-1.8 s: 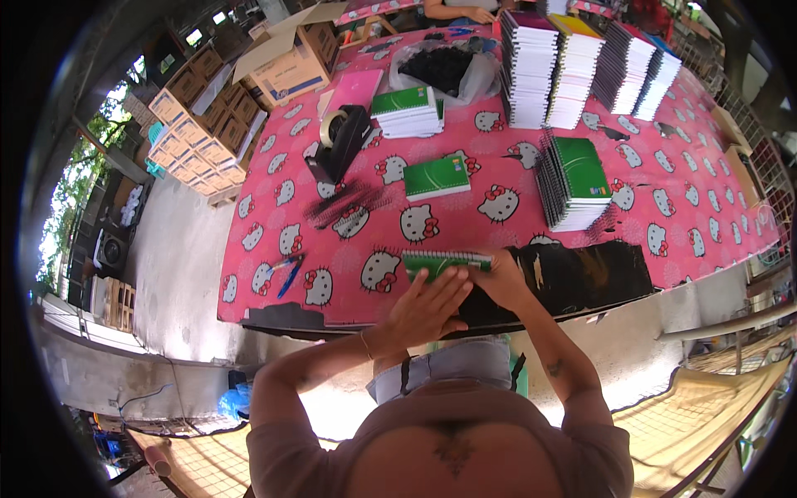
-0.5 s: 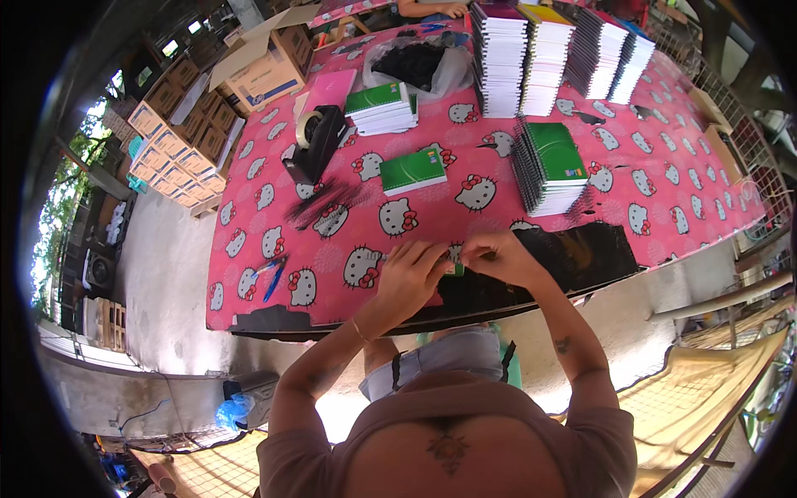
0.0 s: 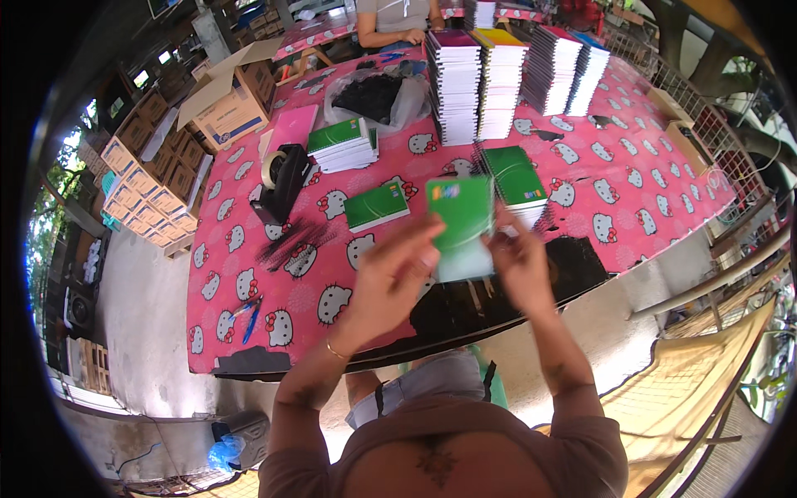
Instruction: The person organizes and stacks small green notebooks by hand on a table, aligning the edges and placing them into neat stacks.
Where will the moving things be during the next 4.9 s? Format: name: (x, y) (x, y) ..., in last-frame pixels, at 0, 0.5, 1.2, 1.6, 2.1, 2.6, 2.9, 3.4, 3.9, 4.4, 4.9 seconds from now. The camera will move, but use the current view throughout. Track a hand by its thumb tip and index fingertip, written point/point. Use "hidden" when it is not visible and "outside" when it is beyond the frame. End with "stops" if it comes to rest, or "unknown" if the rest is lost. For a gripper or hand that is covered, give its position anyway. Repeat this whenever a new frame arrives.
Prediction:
small green spiral notebook: (460, 222) (516, 173) stops
small green spiral notebook: (377, 205) (381, 201) (375, 211) (418, 266) (419, 280) (421, 277) (420, 287) (415, 282) (406, 280) stops
left hand: (428, 250)/(430, 226) (381, 221)/(378, 208) (367, 212)/(370, 205) (398, 255)/(397, 246) (377, 229)/(368, 226) (395, 284)/(396, 275) (373, 262)/(365, 248) (321, 264)/(313, 249) (347, 284)/(342, 269) (355, 289)/(353, 292) (364, 285)/(358, 277)
right hand: (483, 242)/(490, 209) (531, 171)/(538, 153) (429, 259)/(429, 234) (432, 277)/(439, 265) (432, 283)/(435, 273) (442, 274)/(439, 266) (432, 291)/(433, 278) (423, 287)/(426, 270) (415, 286)/(410, 273) stops

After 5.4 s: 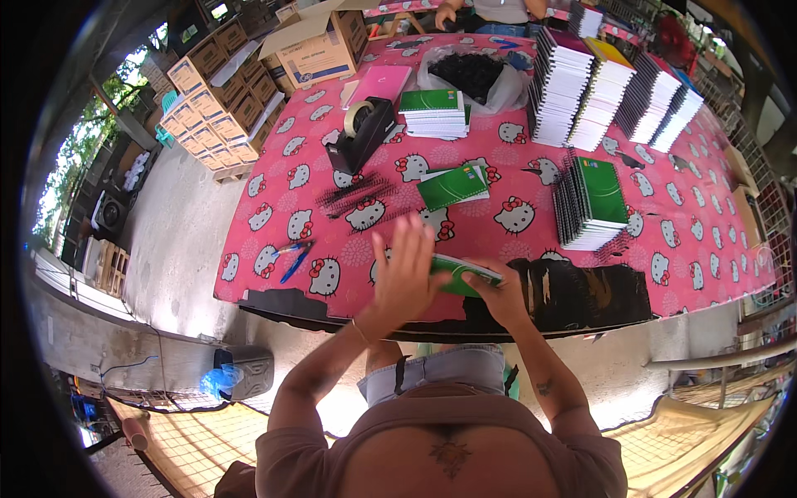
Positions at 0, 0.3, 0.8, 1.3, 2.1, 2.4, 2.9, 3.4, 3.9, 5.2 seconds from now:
small green spiral notebook: (463, 276) (457, 282) (464, 287) (461, 293) (465, 286) (463, 285) (467, 285) (470, 285) (482, 289) (484, 289)
bunch of black spiral coils: hidden hidden (519, 93) (520, 132) (537, 163) (506, 202) (496, 205) (484, 214) (491, 235) (495, 235)
left hand: (448, 286)/(429, 239) (452, 284)/(437, 233) (453, 118)/(455, 94) (503, 143)/(526, 141) (516, 171)/(527, 158) (492, 211)/(491, 197) (496, 214)/(487, 207) (509, 203)/(495, 217) (529, 206)/(524, 192) (521, 203)/(521, 195)
right hand: (467, 275)/(467, 262) (466, 278)/(464, 266) (472, 289)/(473, 276) (469, 295)/(472, 282) (472, 289)/(478, 276) (471, 288)/(474, 275) (474, 288)/(478, 273) (476, 289)/(479, 275) (490, 293)/(493, 279) (491, 291)/(495, 278)

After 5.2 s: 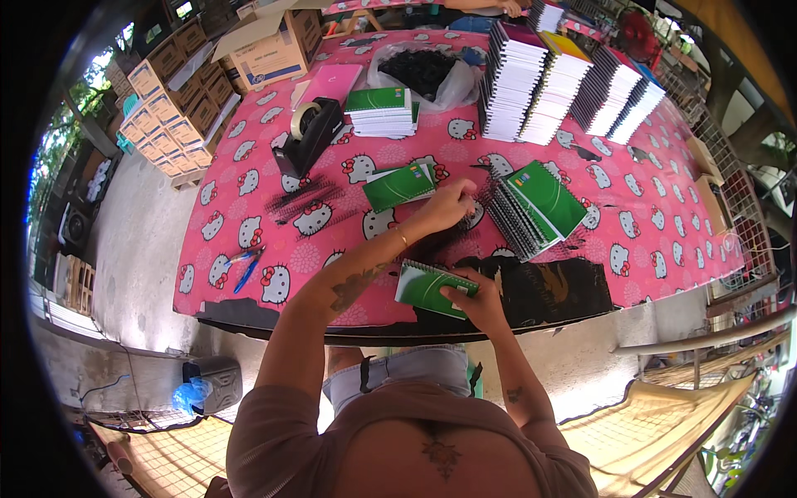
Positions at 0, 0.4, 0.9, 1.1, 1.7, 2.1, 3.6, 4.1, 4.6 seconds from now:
small green spiral notebook: (436, 289) (434, 290) (437, 289) (436, 305) (459, 321) (428, 283) (392, 284) (404, 292) (407, 291)
bunch of black spiral coils: (446, 234) (445, 236) (450, 238) (431, 248) (347, 256) (309, 230) stops
left hand: (472, 200)/(472, 191) (472, 197)/(473, 189) (483, 217)/(482, 190) (459, 246)/(446, 187) (357, 274)/(370, 240) (397, 297)/(398, 269) (426, 336)/(420, 291) (419, 291)/(422, 279) (421, 296)/(426, 281)
right hand: (443, 291)/(447, 277) (442, 291)/(447, 277) (446, 290)/(449, 277) (443, 311)/(446, 297) (468, 328)/(470, 314) (438, 287)/(438, 273) (408, 298)/(406, 280) (438, 294)/(435, 279) (442, 291)/(439, 284)

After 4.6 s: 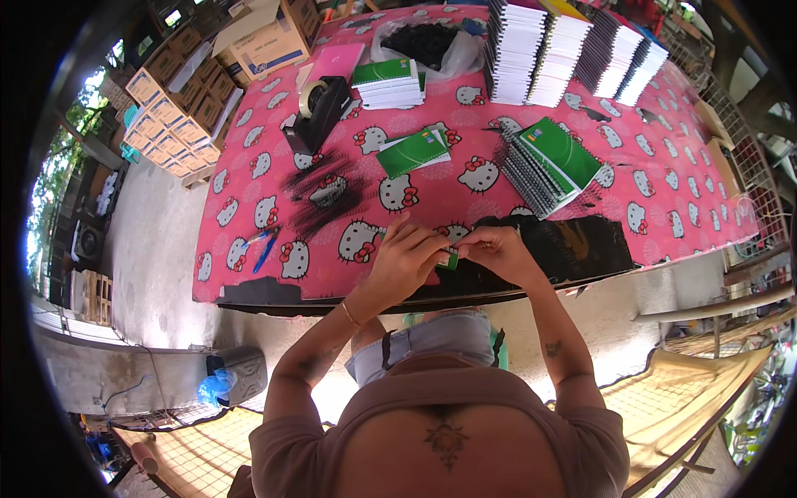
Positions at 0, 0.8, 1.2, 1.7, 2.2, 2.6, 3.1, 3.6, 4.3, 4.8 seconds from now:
small green spiral notebook: (427, 254) (559, 152) (555, 150) (556, 151) (562, 142) (569, 166) (574, 155) stops
small green spiral notebook: (412, 153) (412, 153) (412, 153) (412, 153) (412, 153) (412, 153) (410, 149) (452, 221) (431, 225) (430, 225)
stack of green spiral notebooks: (552, 168) (554, 171) (549, 167) (551, 169) (557, 160) (564, 184) (564, 172) stops
left hand: (442, 258)/(446, 242) (542, 177)/(558, 164) (524, 164)/(511, 142) (529, 130)/(557, 147) (517, 125)/(559, 139) (529, 153)/(565, 159) (424, 168)/(420, 146) (384, 201)/(375, 172) (347, 195)/(347, 181) (375, 224)/(372, 208)
right hand: (463, 252)/(459, 246) (571, 194)/(595, 152) (592, 163)/(598, 139) (594, 136)/(569, 144) (590, 141)/(553, 151) (594, 165)/(559, 169) (667, 185)/(656, 165) (468, 229)/(471, 213) (441, 231)/(446, 213) (439, 231)/(432, 217)

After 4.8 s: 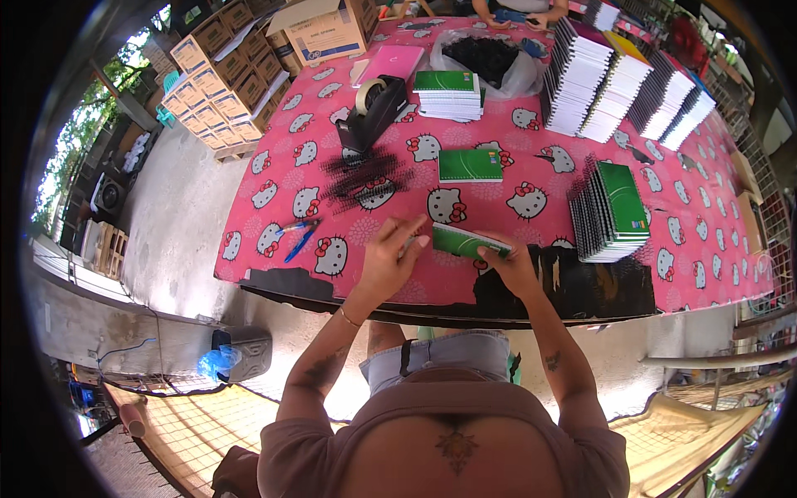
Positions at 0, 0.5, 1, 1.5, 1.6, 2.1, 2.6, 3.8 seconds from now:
small green spiral notebook: (471, 243) (469, 244) (469, 246) (470, 250) (465, 256) (468, 264) (463, 260) (458, 260)
left hand: (421, 235)/(421, 219) (423, 235)/(418, 226) (429, 239)/(429, 226) (454, 274)/(438, 227) (450, 262)/(427, 212) (460, 266)/(440, 213) (472, 291)/(461, 244) (475, 268)/(476, 245)
right hand: (481, 250)/(475, 236) (480, 250)/(474, 235) (479, 253)/(472, 238) (476, 253)/(472, 236) (471, 256)/(467, 239) (473, 263)/(466, 245) (472, 266)/(467, 248) (470, 270)/(467, 248)

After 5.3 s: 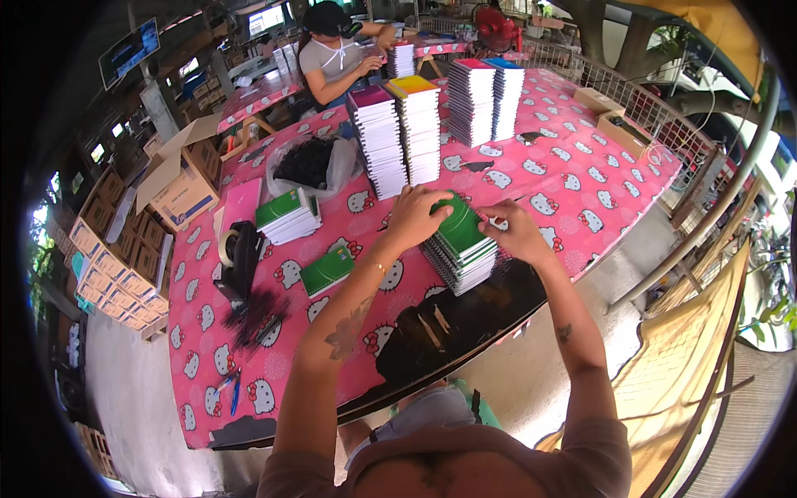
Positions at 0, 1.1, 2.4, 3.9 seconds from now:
small green spiral notebook: (327, 269) (382, 313) (365, 327) (368, 332)
left hand: (448, 212)/(450, 195) (364, 321)/(371, 301) (321, 343)/(306, 327) (343, 342)/(315, 312)
right hand: (488, 226)/(482, 208) (381, 321)/(376, 290) (371, 332)/(364, 319) (371, 332)/(365, 320)

